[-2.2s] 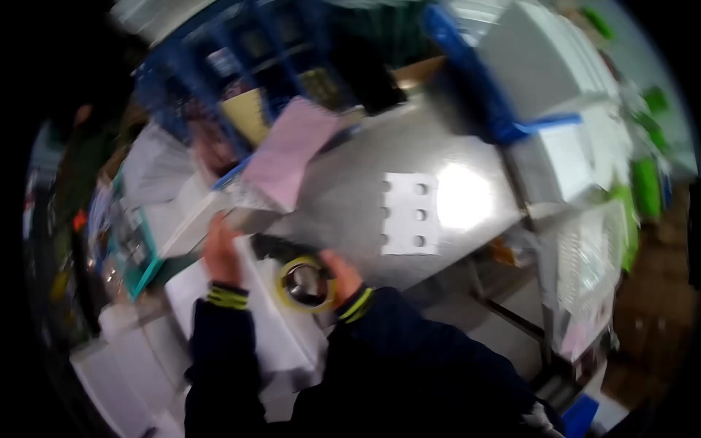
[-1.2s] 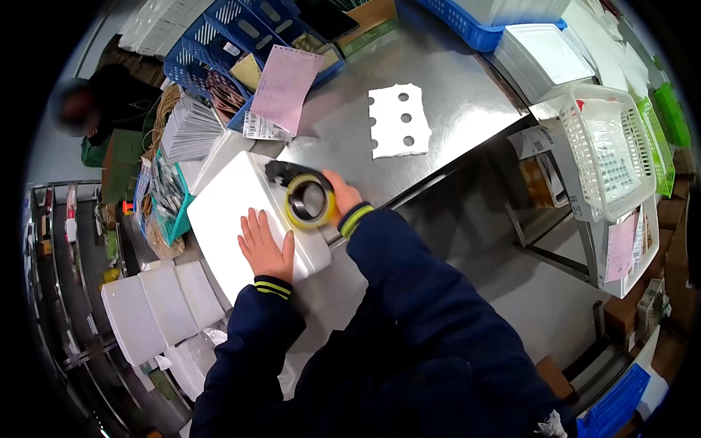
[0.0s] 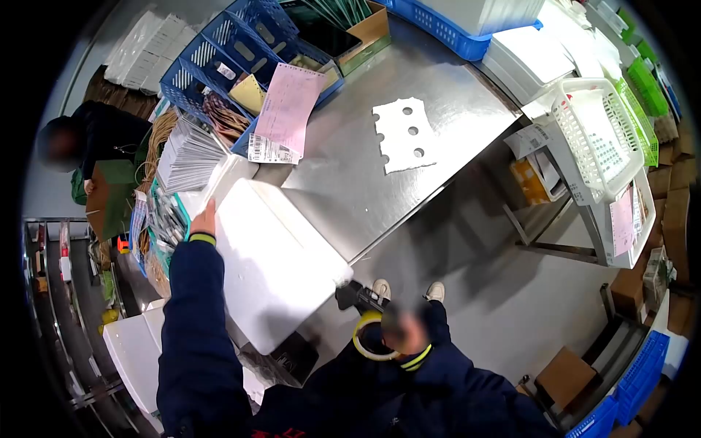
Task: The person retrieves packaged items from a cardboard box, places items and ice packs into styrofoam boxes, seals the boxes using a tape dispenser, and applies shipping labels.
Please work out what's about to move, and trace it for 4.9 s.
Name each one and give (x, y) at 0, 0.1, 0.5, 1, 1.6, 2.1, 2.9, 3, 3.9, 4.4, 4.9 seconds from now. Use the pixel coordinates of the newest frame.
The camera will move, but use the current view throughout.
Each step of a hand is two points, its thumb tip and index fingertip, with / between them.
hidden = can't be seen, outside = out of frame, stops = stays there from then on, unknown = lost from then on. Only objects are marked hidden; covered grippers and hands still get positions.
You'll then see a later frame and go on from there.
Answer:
white styrofoam box: (279, 261) (271, 272) (262, 269) (269, 267) (270, 256) (276, 269) (269, 273) (265, 271) (279, 277) (266, 283) (272, 265)
black tape dispenser with tape roll: (369, 321) (367, 294) (302, 205) (359, 251) (368, 313) (360, 314) (292, 216) (315, 236) (363, 343) (363, 329) (306, 210)
left hand: (212, 200)/(211, 209) (201, 229)/(201, 238) (288, 237)/(262, 221) (288, 235)/(276, 216) (311, 244)/(314, 220) (208, 228)/(207, 227) (264, 235)/(246, 220) (263, 235)/(249, 216) (280, 236)/(288, 217) (193, 256)/(193, 259) (254, 197)/(244, 182)
right hand: (405, 315)/(390, 325) (398, 282)/(386, 291) (315, 177)/(308, 188) (384, 225)/(376, 241) (393, 308)/(382, 310) (389, 308)/(378, 320) (311, 187)/(305, 199) (336, 214)/(328, 224) (390, 343)/(382, 340) (393, 327)/(381, 329) (321, 181)/(316, 192)

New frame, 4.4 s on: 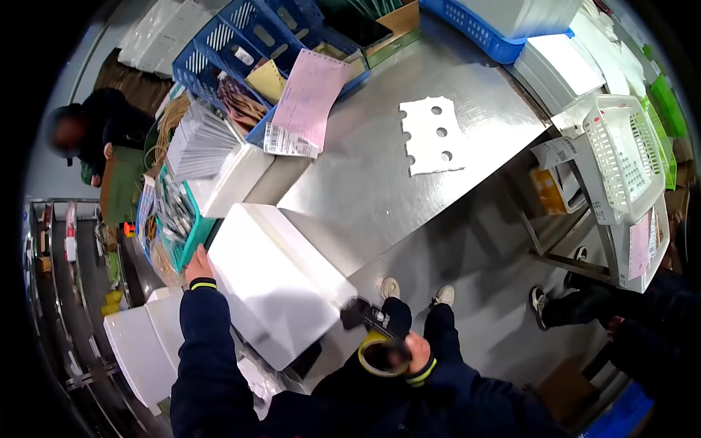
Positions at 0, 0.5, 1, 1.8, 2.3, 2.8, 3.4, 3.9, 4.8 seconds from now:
white styrofoam box: (276, 279) (285, 267) (291, 265) (279, 272) (261, 277) (258, 283) (267, 269) (258, 270) (263, 264)
black tape dispenser with tape roll: (376, 337) (324, 210) (398, 335) (484, 193) (495, 120) stops
pink paper slip: (311, 95) (311, 95) (311, 95) (311, 95) (311, 95) (311, 95) (311, 95) (297, 103) (133, 270)
white barcode shipping label: (289, 142) (289, 142) (289, 142) (289, 142) (289, 142) (289, 142) (293, 142) (305, 125) (200, 283)
left hand: (201, 247)/(201, 250) (269, 192)/(259, 176) (271, 197)/(273, 170) (287, 198)/(281, 186) (343, 298)/(301, 273) (295, 294)/(251, 275) (231, 307)/(230, 317) (260, 340)/(232, 333) (144, 330)/(136, 307)
right hand: (406, 337)/(393, 337) (343, 180)/(336, 190) (424, 330)/(411, 329) (467, 225)/(484, 215) (377, 251)/(373, 250) (274, 202)/(270, 186) (288, 183)/(292, 161) (289, 139)/(298, 140) (186, 315)/(179, 299)

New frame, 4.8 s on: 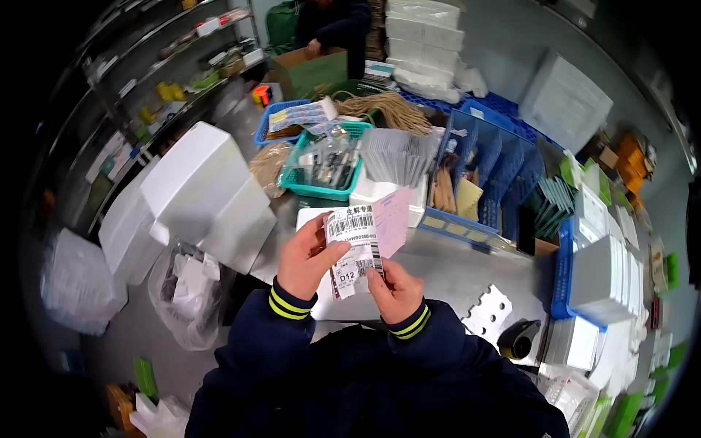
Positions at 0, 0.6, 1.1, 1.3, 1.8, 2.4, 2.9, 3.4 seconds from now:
pink paper slip: (388, 221) (334, 262) (424, 250) (479, 259) (510, 182) (477, 176) (513, 176) (496, 189)
white barcode shipping label: (354, 251) (329, 277) (443, 296) (468, 313) (473, 296) (434, 213) (416, 220) (423, 245)
left hand: (345, 247)/(340, 220) (312, 248)/(308, 232) (428, 235)/(430, 229) (480, 244)/(484, 240) (494, 157)/(497, 145) (451, 162)/(451, 152) (499, 159)/(501, 148) (490, 173)/(495, 164)
right hand: (370, 274)/(373, 260) (347, 305)/(348, 297) (455, 309)/(450, 304) (476, 320)/(473, 317) (489, 304)/(488, 297) (459, 223)/(463, 218) (447, 218)/(448, 215) (454, 257)/(456, 253)

